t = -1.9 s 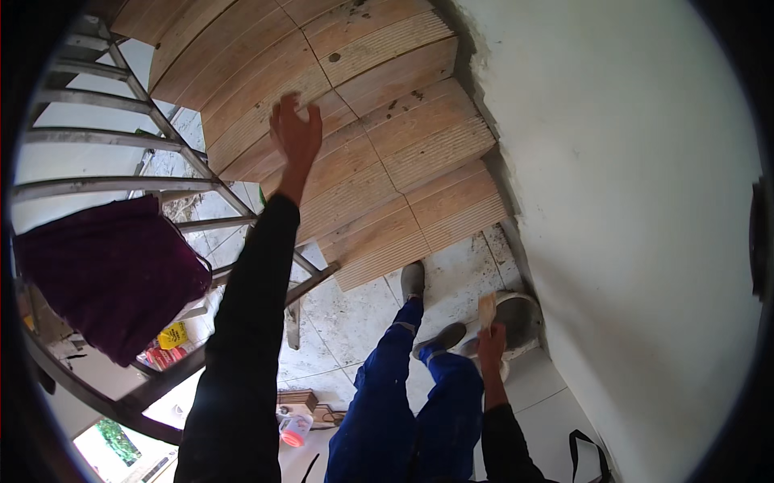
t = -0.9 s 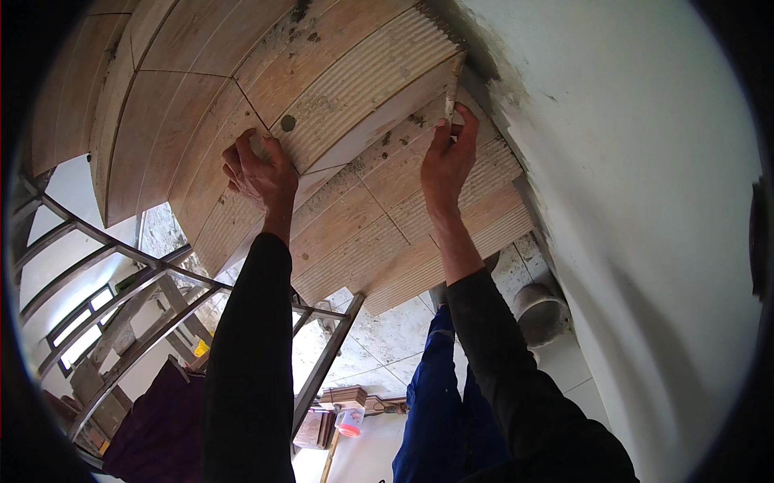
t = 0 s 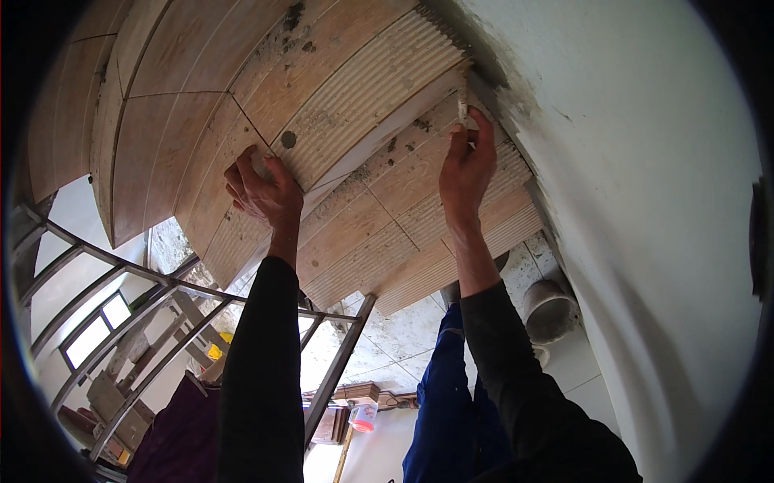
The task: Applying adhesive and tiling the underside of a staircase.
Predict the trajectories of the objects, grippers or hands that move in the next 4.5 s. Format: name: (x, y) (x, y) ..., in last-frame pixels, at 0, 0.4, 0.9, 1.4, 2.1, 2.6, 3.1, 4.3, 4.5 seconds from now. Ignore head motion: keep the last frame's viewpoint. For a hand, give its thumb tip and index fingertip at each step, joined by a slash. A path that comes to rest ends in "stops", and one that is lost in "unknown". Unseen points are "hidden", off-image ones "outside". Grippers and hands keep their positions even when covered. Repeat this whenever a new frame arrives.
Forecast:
wooden-handled paintbrush: (462, 97) (458, 102) (457, 141) (452, 102) (462, 98) (464, 99) (461, 100) stops
right hand: (462, 124)/(471, 109) (457, 125)/(463, 111) (465, 151)/(464, 142) (451, 116)/(452, 104) (464, 116)/(467, 102) (466, 118)/(465, 105) (461, 118)/(466, 104) (459, 116)/(458, 107) (459, 117)/(458, 108)

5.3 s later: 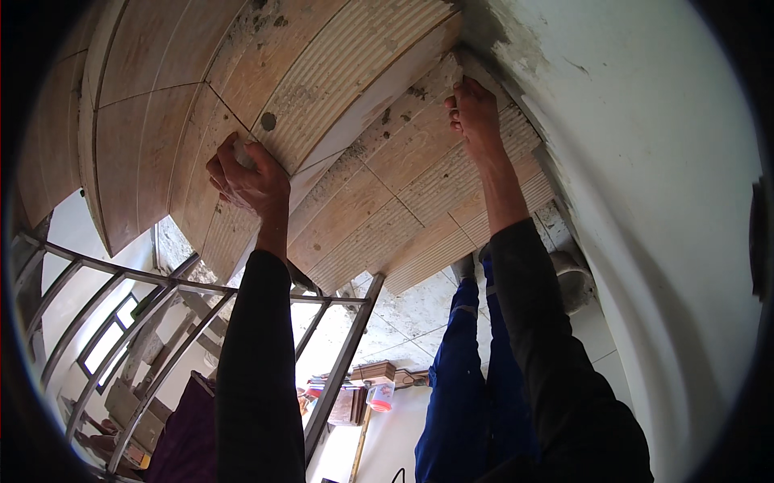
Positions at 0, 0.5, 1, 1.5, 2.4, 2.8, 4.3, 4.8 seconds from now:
wooden-handled paintbrush: (452, 75) (450, 72) (434, 91) (415, 115) (554, 300) (554, 282) (568, 290) (546, 289)
left hand: (250, 141)/(234, 133) (254, 136)/(237, 129) (257, 134)/(240, 128) (248, 136)/(235, 130) (226, 104)/(204, 108) (203, 98)/(190, 103) (222, 97)/(208, 107) (202, 99)/(187, 107)
right hand: (455, 82)/(447, 76) (450, 82)/(442, 83) (434, 107)/(427, 108) (408, 128)/(406, 126) (555, 309)/(557, 307) (552, 282)/(555, 280) (562, 299)/(564, 303) (546, 295)/(545, 298)

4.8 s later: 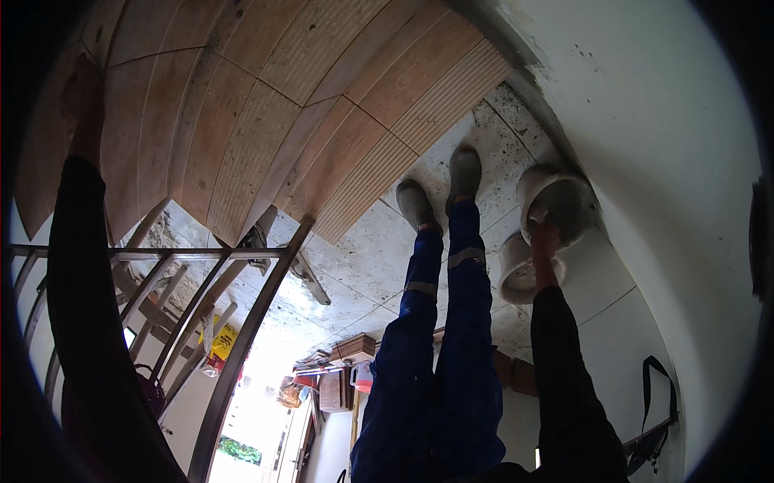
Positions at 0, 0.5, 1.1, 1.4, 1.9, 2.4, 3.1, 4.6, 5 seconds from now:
wooden-handled paintbrush: (539, 216) (564, 224) outside hidden hidden hidden hidden hidden hidden
left hand: (85, 54)/(82, 70) (117, 47)/(113, 61) (109, 52)/(102, 60) (110, 58)/(99, 64) (120, 50)/(105, 57) stops
right hand: (540, 223)/(539, 229) (550, 238)/(556, 236) outside unknown

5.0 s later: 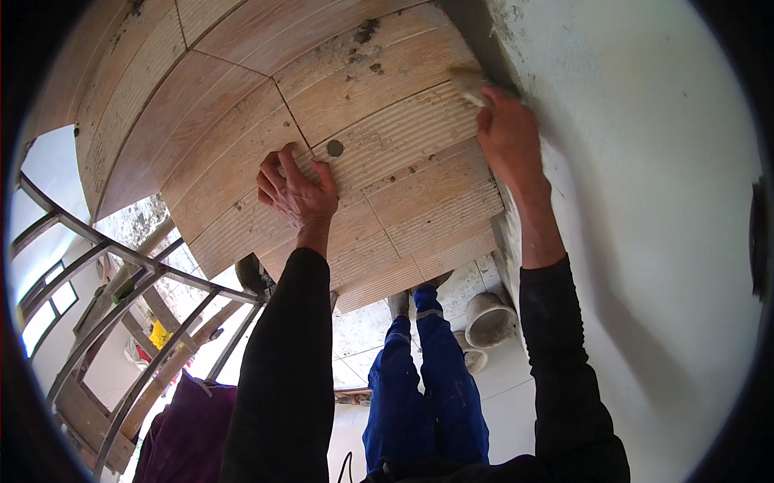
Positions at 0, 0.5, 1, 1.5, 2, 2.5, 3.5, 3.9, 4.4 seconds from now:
wooden-handled paintbrush: (472, 88) (474, 104) (467, 112) (408, 157) (422, 161) (392, 172) (492, 339) (491, 331) (471, 328)
left hand: (317, 161)/(293, 146) (316, 162)/(291, 147) (315, 160)/(291, 145) (315, 162)/(290, 147) (314, 162)/(291, 148) (318, 161)/(294, 146) (303, 136)/(278, 126) unknown
right hand: (484, 109)/(484, 89) (487, 131)/(493, 109) (474, 142)/(476, 121) (441, 186)/(437, 158) (453, 193)/(451, 163) (429, 201)/(421, 172) (487, 352)/(492, 351) (490, 334)/(493, 335) (473, 333)/(480, 332)

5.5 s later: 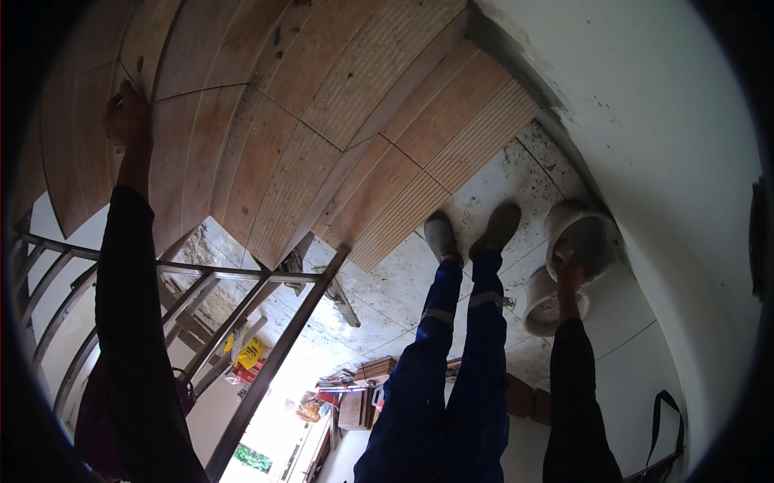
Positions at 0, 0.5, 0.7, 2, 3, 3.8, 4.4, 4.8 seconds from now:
wooden-handled paintbrush: (568, 254) (496, 190) (461, 136) outside outside (395, 1) outside (419, 6)
left hand: (120, 85)/(114, 98) (126, 87)/(119, 98) (130, 88)/(125, 98) (138, 98)/(130, 100) stops
right hand: (554, 261)/(556, 264) (494, 225)/(497, 214) (473, 182)/(479, 156) (376, 30)/(359, 15) (410, 48)/(380, 26) (395, 40)/(381, 22) (400, 48)/(384, 32) (436, 51)/(413, 37)

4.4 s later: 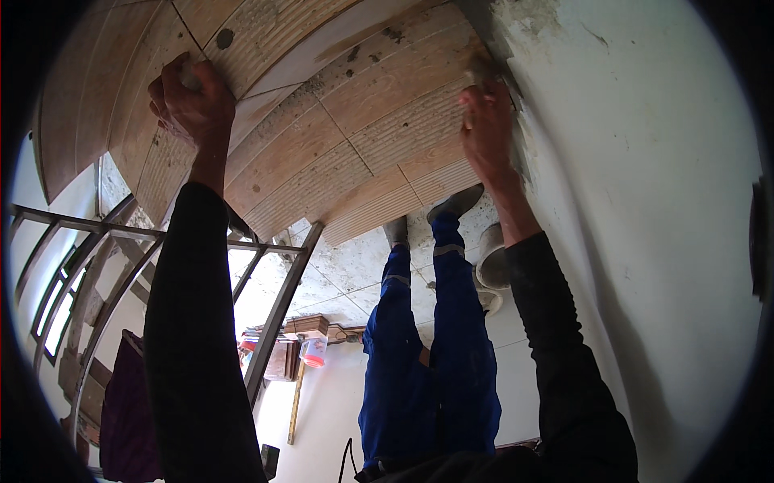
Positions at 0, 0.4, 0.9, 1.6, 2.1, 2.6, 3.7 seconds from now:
wooden-handled paintbrush: (480, 72) (498, 99) (489, 83) (495, 99) (491, 90) (503, 103) (481, 81)
left hand: (202, 58)/(186, 52) (201, 57)/(185, 51) (200, 57)/(186, 50) (199, 57)/(183, 52) (200, 55)/(185, 50) (207, 51)/(189, 48) (216, 45)/(190, 44)
right hand: (464, 118)/(462, 104) (489, 138)/(482, 125) (480, 121)/(474, 104) (489, 136)/(481, 121) (481, 125)/(476, 110) (491, 134)/(487, 122) (464, 109)/(467, 97)

